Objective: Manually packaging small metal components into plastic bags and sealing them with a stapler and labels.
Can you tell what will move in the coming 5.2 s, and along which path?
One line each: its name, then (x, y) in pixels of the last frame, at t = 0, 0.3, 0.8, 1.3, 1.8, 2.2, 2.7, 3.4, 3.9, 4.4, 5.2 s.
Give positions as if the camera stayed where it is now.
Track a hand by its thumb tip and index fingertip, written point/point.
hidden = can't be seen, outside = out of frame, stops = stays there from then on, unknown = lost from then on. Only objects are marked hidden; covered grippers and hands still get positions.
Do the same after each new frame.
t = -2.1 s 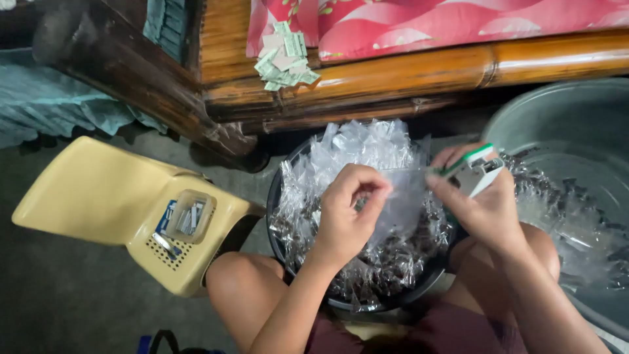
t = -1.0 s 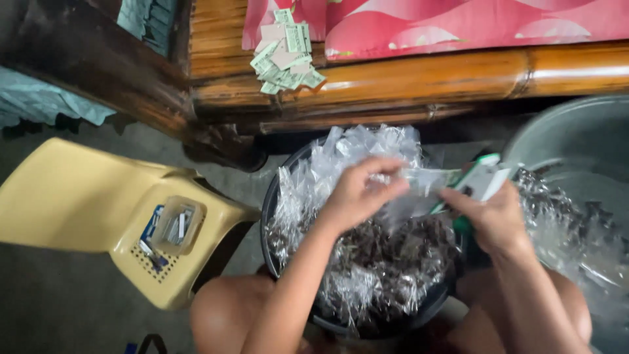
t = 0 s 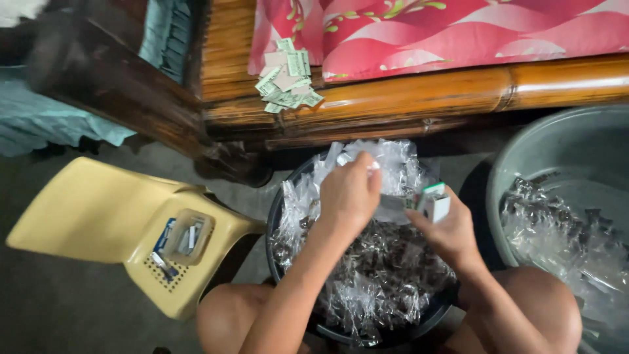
green and white stapler: (432, 203) (437, 200) (468, 244) (469, 235) (445, 198) (458, 197) (434, 192) (445, 228) (440, 233) (438, 242) (441, 243)
clear plastic packets with green label: (393, 209) (380, 207) (417, 277) (396, 256) (404, 256) (398, 245) (414, 254) (394, 237) (398, 243) (395, 248) (401, 254)
left hand: (376, 173)/(369, 173) (414, 271)/(390, 237) (423, 272)/(435, 275) (401, 246)/(396, 233) (423, 255)/(409, 236) (391, 238)/(386, 234) (411, 240)/(402, 233) (421, 280)/(371, 208) (383, 241)/(376, 244) (411, 258)/(383, 207) (410, 272)/(391, 203)
right hand: (403, 215)/(418, 202) (399, 213)/(418, 196) (411, 255)/(436, 232) (418, 238)/(441, 229) (431, 175)/(439, 204) (450, 178)/(442, 202) (416, 173)/(426, 201) (405, 240)/(430, 231) (419, 241)/(429, 230) (408, 253)/(428, 250) (410, 251)/(428, 247)

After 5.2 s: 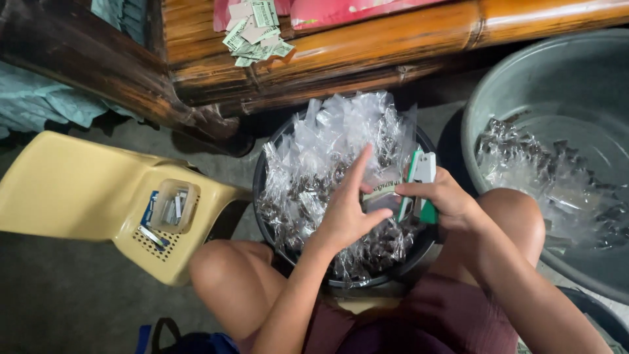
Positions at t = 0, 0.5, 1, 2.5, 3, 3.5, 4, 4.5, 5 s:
green and white stapler: (420, 182) (417, 184) (415, 184) (601, 247) (520, 121) (443, 148) (441, 121) (459, 114) (449, 137)
clear plastic packets with green label: (381, 196) (378, 195) (378, 195) outside hidden hidden hidden hidden hidden
clear plastic packets with green label: hidden hidden hidden hidden hidden hidden (366, 102) (414, 121) (405, 141)
left hand: (390, 211)/(368, 145) (361, 188)/(351, 166) (394, 216)/(379, 170) (354, 240)/(356, 230) (291, 74)/(294, 75) (264, 31)/(252, 31) (346, 105)/(352, 104) (350, 127)/(336, 126) (364, 131)/(355, 129)
right hand: (390, 193)/(408, 187) (397, 203)/(407, 196) (395, 196)/(404, 189) (608, 260)/(618, 254) (489, 129)/(495, 114) (418, 163)/(425, 150) (413, 134)/(416, 114) (431, 129)/(444, 105) (415, 148)/(437, 137)

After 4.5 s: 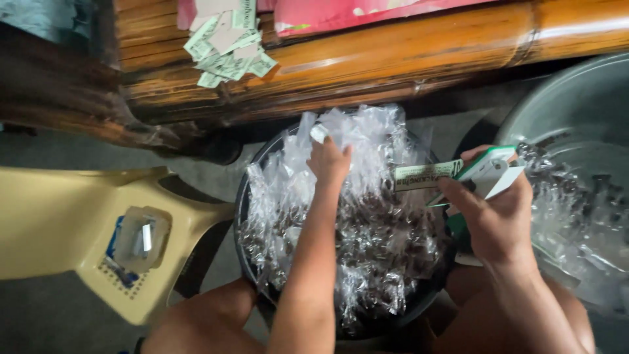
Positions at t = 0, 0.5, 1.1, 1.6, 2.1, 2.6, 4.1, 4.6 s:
green and white stapler: (486, 175) (468, 195) (474, 261) (492, 255) (448, 206) (486, 176) (476, 230) (492, 249)
clear plastic packets with green label: (427, 175) (413, 193) (380, 266) (411, 281) (397, 266) (397, 194) (380, 251) (397, 285)
left hand: (348, 148)/(332, 144) (363, 173)/(352, 172) (405, 338)/(348, 225) (401, 295)/(409, 303) (404, 265)/(397, 260) (393, 202)/(389, 191) (366, 293)/(327, 233) (386, 281)/(399, 278)
right hand: (447, 189)/(467, 159) (425, 204)/(453, 192) (407, 271)/(442, 246) (441, 269)/(450, 227) (441, 192)/(433, 205) (439, 186)/(443, 162) (404, 234)/(436, 216) (434, 259)/(456, 248)

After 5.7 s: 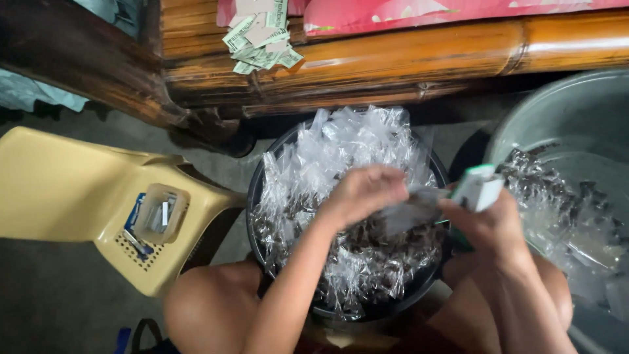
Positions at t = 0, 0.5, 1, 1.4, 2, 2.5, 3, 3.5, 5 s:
green and white stapler: (476, 191) (518, 191) (454, 189) (464, 201) (488, 225) (481, 184) (460, 171) (442, 173) (444, 205)
clear plastic packets with green label: (413, 207) (436, 203) (403, 193) (396, 194) (392, 219) (400, 219) (407, 214) (407, 223) (402, 224)
left hand: (405, 191)/(406, 175) (384, 153)/(377, 153) (385, 168)/(387, 153) (413, 253)/(393, 220) (417, 277)/(427, 253) (419, 221)/(411, 203) (409, 218)/(399, 213) (409, 218)/(398, 212) (400, 235)/(388, 171)
right hand: (447, 210)/(455, 195) (481, 202)/(495, 185) (419, 199)/(439, 185) (412, 209)/(436, 193) (421, 235)/(452, 219) (460, 173)/(450, 180) (442, 154)/(445, 181) (421, 160)/(430, 182) (415, 224)/(432, 208)

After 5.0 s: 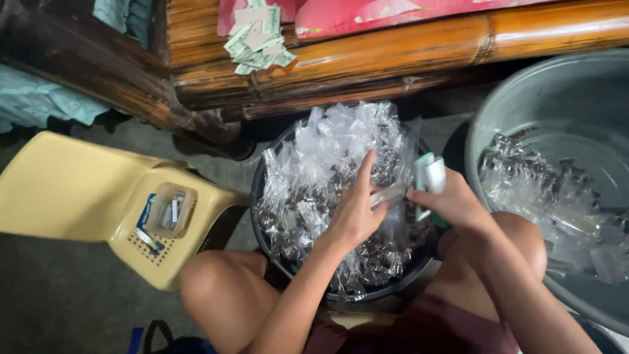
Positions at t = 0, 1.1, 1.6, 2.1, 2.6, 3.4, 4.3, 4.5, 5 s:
green and white stapler: (428, 180) outside (610, 166) (417, 145) (437, 142) (504, 132) (456, 146) (427, 155) (451, 162)
clear plastic packets with green label: (392, 203) (628, 243) hidden hidden hidden hidden hidden hidden hidden
clear plastic packets with green label: hidden hidden hidden hidden (246, 18) (455, 122) (415, 149) (403, 150) (397, 178)
left hand: (387, 204)/(374, 148) (363, 244)/(365, 228) (333, 182)/(333, 174) (255, 58)/(250, 42) (272, 34)/(266, 30) (428, 122)/(435, 99) (389, 127)/(380, 128) (395, 141)/(384, 142) (401, 170)/(406, 161)
right hand: (403, 199)/(418, 184) outside (581, 171)/(585, 162) (393, 166)/(396, 151) (410, 161)/(415, 144) (480, 138)/(486, 129) (436, 155)/(453, 141) (414, 163)/(429, 153) (413, 180)/(428, 162)

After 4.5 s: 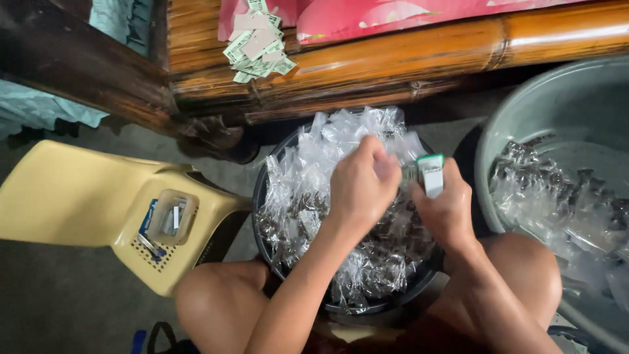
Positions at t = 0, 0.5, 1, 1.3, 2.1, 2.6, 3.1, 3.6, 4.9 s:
green and white stapler: (429, 176) (452, 189) (471, 179) (421, 166) (463, 158) (455, 161) (412, 171) (468, 191) (449, 160)
clear plastic packets with green label: (403, 172) (395, 206) (383, 210) (390, 215) (401, 167) (401, 170) (370, 183) (398, 223) (374, 189)
left hand: (394, 165)/(382, 166) (399, 202)/(403, 193) (391, 201)/(384, 183) (394, 208)/(387, 202) (347, 145)/(344, 133) (313, 158)/(311, 156) (374, 205)/(359, 195) (390, 215)/(401, 212) (358, 192)/(358, 176)
right hand: (415, 184)/(430, 174) (412, 205)/(429, 188) (429, 178)/(442, 165) (415, 148)/(415, 167) (428, 171)/(444, 154) (422, 173)/(438, 163) (387, 179)/(404, 169) (430, 212)/(441, 192) (418, 170)/(421, 161)

